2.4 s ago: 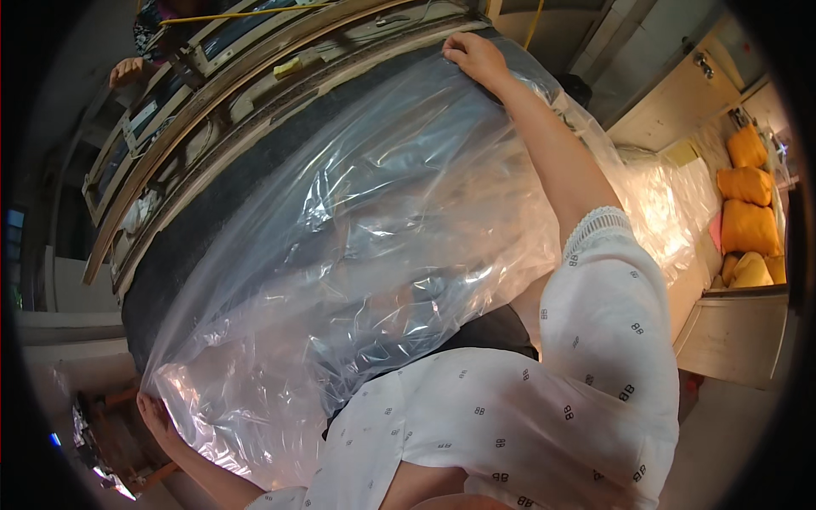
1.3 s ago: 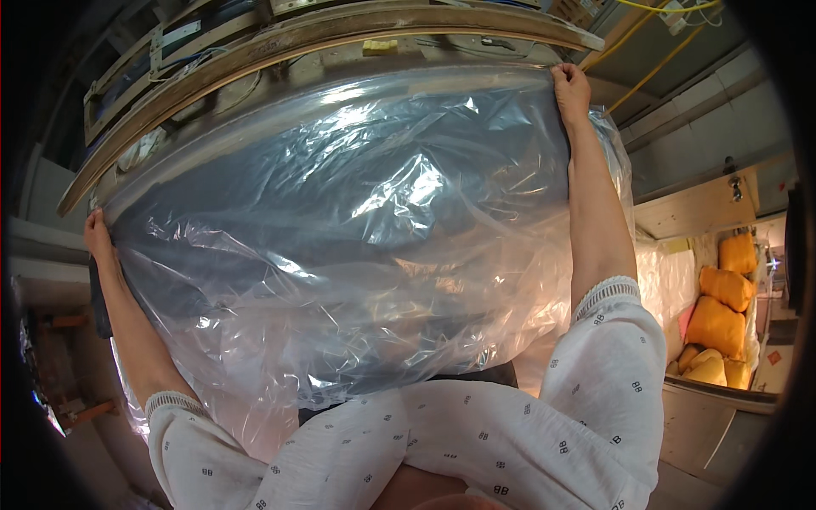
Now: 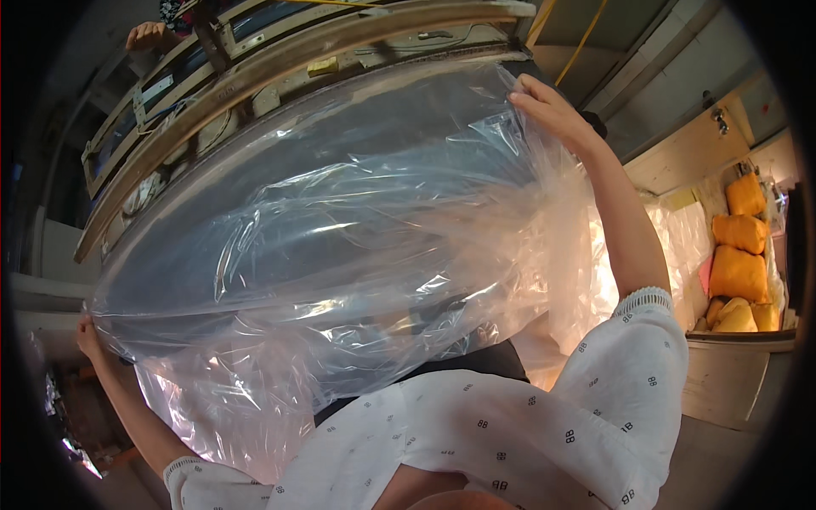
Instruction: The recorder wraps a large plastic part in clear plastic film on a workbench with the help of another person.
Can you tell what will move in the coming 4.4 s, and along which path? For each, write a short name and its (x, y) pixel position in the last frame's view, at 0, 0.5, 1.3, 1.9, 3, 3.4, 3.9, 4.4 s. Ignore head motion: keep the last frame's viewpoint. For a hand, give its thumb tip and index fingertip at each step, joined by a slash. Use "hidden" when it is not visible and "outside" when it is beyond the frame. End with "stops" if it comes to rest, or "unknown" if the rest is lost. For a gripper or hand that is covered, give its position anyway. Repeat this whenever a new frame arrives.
large clear plastic film: (344, 249) (340, 304) (305, 380) (360, 334) (335, 306) (305, 305) (337, 320) (425, 296)
left hand: (93, 297)/(92, 294) (399, 159)/(386, 144) (88, 451)/(86, 448) (139, 281)/(136, 285) (132, 263)/(129, 265) (133, 271)/(132, 271) (126, 261)/(123, 259) (126, 253)/(124, 254)
right hand: (517, 101)/(532, 108) (514, 167)/(531, 166) (492, 360)/(491, 359) (671, 226)/(671, 227) (544, 67)/(553, 70) (301, 310)/(266, 275) (606, 299)/(603, 288) (675, 217)/(675, 203)

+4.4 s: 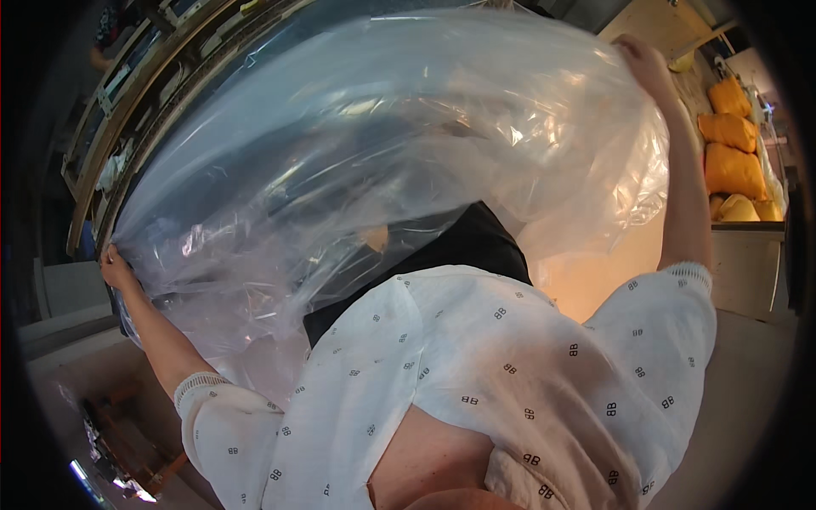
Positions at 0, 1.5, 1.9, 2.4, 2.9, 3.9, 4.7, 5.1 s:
large clear plastic film: (376, 159) (296, 190) (293, 191) (288, 194) (281, 179) (338, 138) (335, 191) (339, 173)
right hand: (620, 49)/(617, 39) (465, 132)/(476, 112) (454, 123)/(466, 105) (470, 112)/(478, 103) (634, 78)/(626, 66) outside (494, 102)/(497, 85) (506, 102)/(509, 95)

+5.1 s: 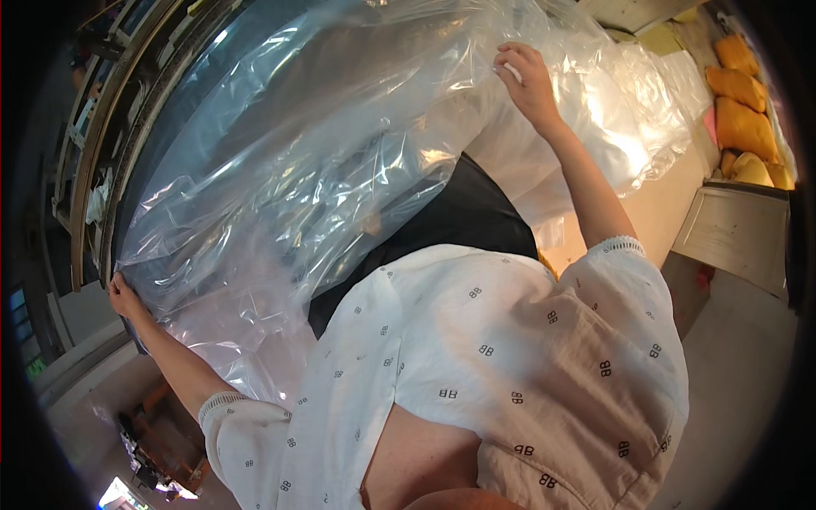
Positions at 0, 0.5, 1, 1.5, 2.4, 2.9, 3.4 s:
large clear plastic film: (325, 159) (336, 154) (321, 167) (316, 142) (315, 148) (276, 154) (285, 137)
left hand: (116, 273)/(115, 275) (118, 272)/(117, 274) (117, 270)/(115, 272) (123, 271)/(121, 271) (155, 389)/(154, 385) (113, 304)/(113, 304) (107, 278)/(108, 276)
right hand: (502, 64)/(505, 56) outside (483, 74)/(498, 66) outside outside outside outside

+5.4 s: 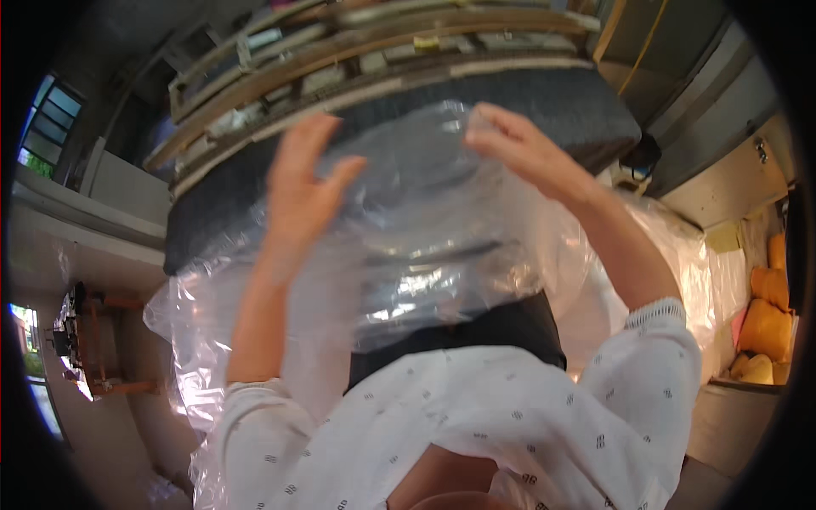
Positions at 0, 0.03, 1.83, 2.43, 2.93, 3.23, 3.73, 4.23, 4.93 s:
large clear plastic film: (383, 249) (382, 249) (451, 228) (442, 222) (444, 221) (410, 225) (375, 262) (446, 234) (402, 279)
left hand: (352, 160)/(336, 124) (367, 158)/(356, 132) (190, 238)/(188, 245) (198, 222)/(199, 234) (211, 205)/(213, 214) (220, 172)/(217, 174) (222, 171)/(222, 175) (235, 169)/(231, 169) (197, 207)/(193, 208)
right hand: (472, 140)/(477, 145) (473, 145)/(478, 148) (662, 108)/(663, 99) (604, 105)/(612, 97) (600, 103)/(607, 95) (619, 89)/(624, 101) (484, 315)/(483, 292) (620, 212)/(618, 210) (537, 307)/(533, 289)

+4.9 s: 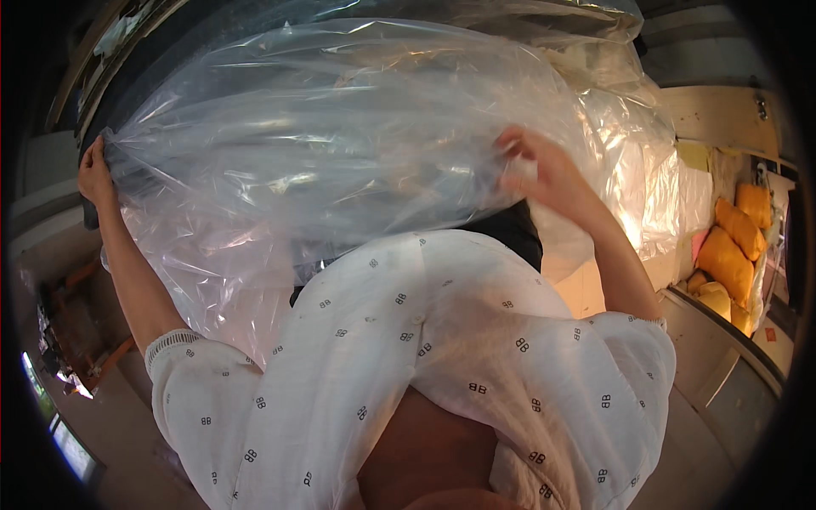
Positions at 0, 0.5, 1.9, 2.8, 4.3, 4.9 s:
large clear plastic film: (344, 147) (357, 141) (416, 60) (414, 91) (355, 55) (360, 42)
left hand: (101, 138)/(99, 140) (99, 132)/(99, 135) (96, 155)/(96, 155) (117, 257)/(118, 252) (81, 128)/(81, 131) (77, 140)/(83, 135)
right hand: (516, 182)/(511, 158) (514, 160)/(519, 152) (611, 4)/outside outside outside outside

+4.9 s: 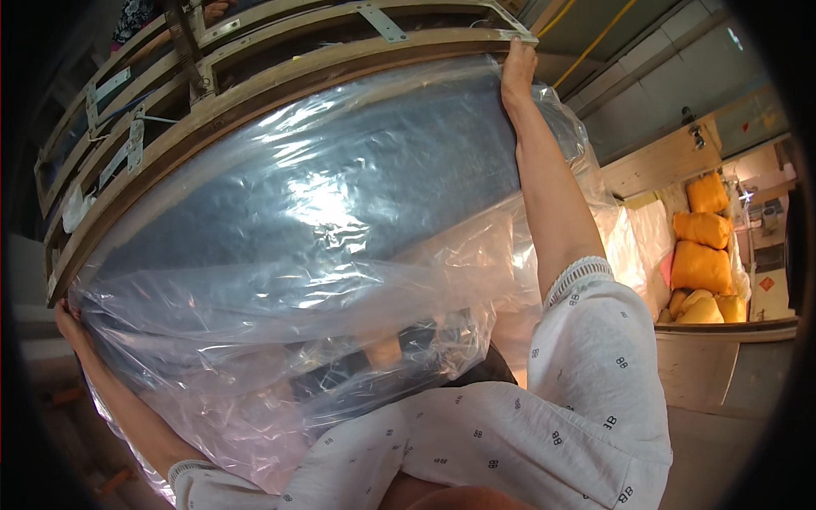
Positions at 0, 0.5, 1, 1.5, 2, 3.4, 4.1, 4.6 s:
large clear plastic film: (325, 255) (311, 308) (319, 352) (371, 371) (440, 350) (504, 317) (414, 345) (345, 353)
right hand: (516, 40)/(516, 49) (478, 92)/(478, 92) (388, 219)/(380, 200) (431, 253)/(409, 201) (480, 271)/(461, 210) (558, 269)/(527, 223) (478, 225)/(477, 216) (509, 303)/(502, 301)

